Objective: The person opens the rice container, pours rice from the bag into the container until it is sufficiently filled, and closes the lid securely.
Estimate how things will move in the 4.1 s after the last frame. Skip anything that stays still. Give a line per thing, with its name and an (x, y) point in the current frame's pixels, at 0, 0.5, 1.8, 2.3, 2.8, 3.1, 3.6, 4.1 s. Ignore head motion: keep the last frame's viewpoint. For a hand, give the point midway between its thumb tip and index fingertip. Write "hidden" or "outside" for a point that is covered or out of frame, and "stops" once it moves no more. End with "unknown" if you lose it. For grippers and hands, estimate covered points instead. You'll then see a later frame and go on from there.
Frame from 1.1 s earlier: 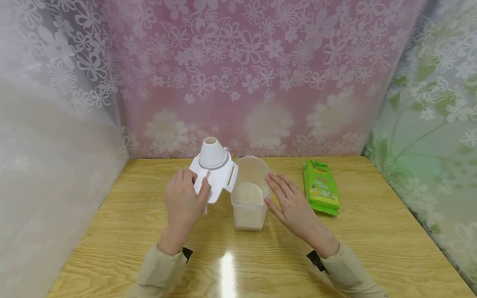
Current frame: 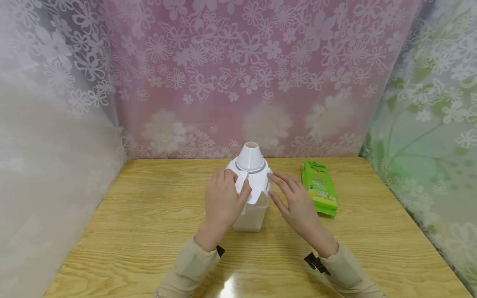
left hand: (246, 182) (254, 186) (237, 178) (237, 180) (238, 181) (237, 181) (234, 190) (236, 193)
right hand: (274, 184) (276, 181) (274, 180) (267, 178) (253, 188) stops

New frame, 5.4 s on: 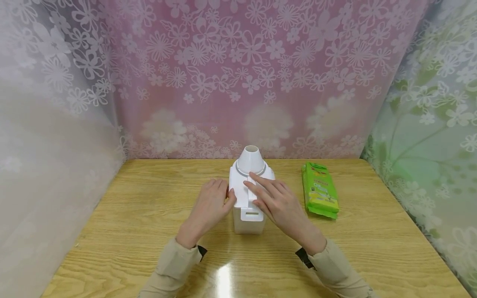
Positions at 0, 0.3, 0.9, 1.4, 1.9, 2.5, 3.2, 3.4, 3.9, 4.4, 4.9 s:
left hand: (235, 194) (236, 194) (235, 186) (246, 185) stops
right hand: (253, 192) (254, 193) (255, 192) (257, 191) (261, 188) (275, 188) stops

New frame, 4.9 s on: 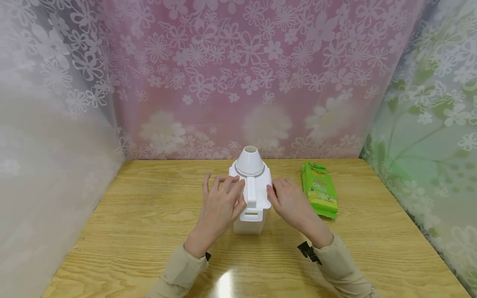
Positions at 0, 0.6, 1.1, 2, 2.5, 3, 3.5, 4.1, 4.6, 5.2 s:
translucent plastic rice container: (249, 223) (249, 223) (249, 223) (249, 222) (250, 215) (250, 209) (248, 214) (249, 217) stops
left hand: (247, 188) (247, 188) (255, 191) (252, 191) (247, 186) (238, 178) (234, 177) (235, 179) (228, 179) (227, 193)
right hand: (275, 192) (278, 178) (265, 153) (267, 157) (279, 160) (286, 172) (288, 187) (282, 185) stops

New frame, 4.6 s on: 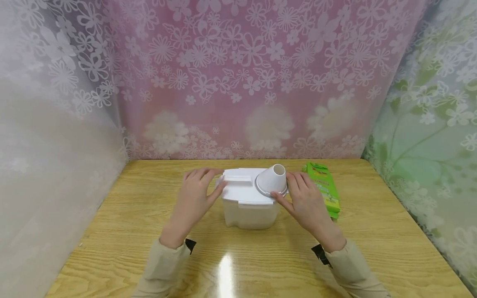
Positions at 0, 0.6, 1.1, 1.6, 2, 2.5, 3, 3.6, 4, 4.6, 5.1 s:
left hand: (231, 178) (229, 192) (229, 192) (229, 191) (230, 193) (232, 182) (253, 186) (257, 186) stops
right hand: (284, 185) (284, 185) (283, 186) (283, 186) (284, 186) (284, 186) (284, 186) (289, 185) (291, 197) (288, 198) (285, 198)

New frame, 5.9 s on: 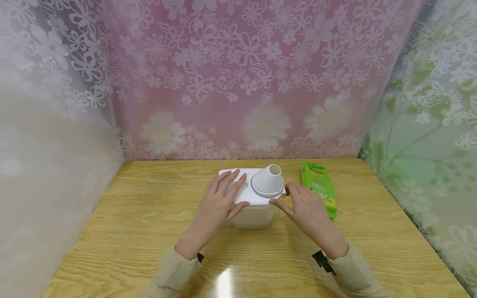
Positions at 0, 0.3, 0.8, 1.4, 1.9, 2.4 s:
white plastic lid with cone-shaped cup: (251, 185) (251, 185) (250, 185) (249, 179) (250, 171) (249, 161)
translucent plastic rice container: (252, 216) (251, 216) (248, 215) (247, 209) (247, 200) (246, 189)
left hand: (253, 189) (246, 190) (231, 191) (231, 183) (232, 174) (232, 165)
right hand: (282, 196) (282, 190) (280, 194) (277, 189) (277, 179) (275, 170)

